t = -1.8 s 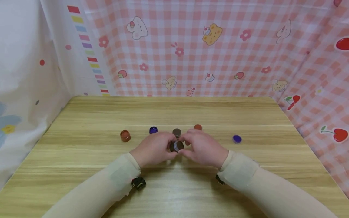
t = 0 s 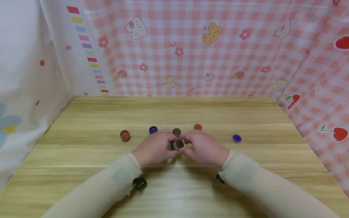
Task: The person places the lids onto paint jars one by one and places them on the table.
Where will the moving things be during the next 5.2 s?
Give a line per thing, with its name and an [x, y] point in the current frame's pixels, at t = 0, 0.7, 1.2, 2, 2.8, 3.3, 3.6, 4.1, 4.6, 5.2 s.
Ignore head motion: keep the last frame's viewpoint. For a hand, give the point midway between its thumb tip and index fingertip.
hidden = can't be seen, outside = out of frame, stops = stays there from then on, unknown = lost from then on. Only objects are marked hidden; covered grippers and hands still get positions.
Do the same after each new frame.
left hand: [177, 148] [176, 148] [176, 149] [176, 148] [156, 132] [144, 126] [141, 127] [146, 128] [155, 129] [156, 132]
right hand: [179, 144] [194, 131] [199, 131] [199, 132] [223, 126] [227, 127] [227, 128] [227, 129] [228, 132] [229, 133]

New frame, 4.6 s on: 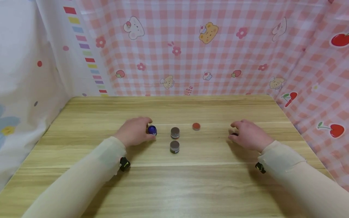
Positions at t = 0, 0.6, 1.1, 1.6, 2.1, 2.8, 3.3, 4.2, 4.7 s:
blue paint jar: [152, 131] [152, 130] [152, 130] [152, 131] [153, 130] [153, 131] [152, 131] [158, 132] [165, 135]
blue jar lid: [234, 136] [234, 136] [235, 136] [234, 137] [234, 137] [231, 134] [220, 131] [198, 132] [190, 134]
left hand: [154, 129] [155, 131] [155, 132] [155, 131] [154, 131] [155, 132] [155, 131] [162, 134] [169, 138]
right hand: [226, 131] [227, 132] [228, 136] [230, 138] [231, 138] [226, 134] [215, 131] [195, 135] [188, 134]

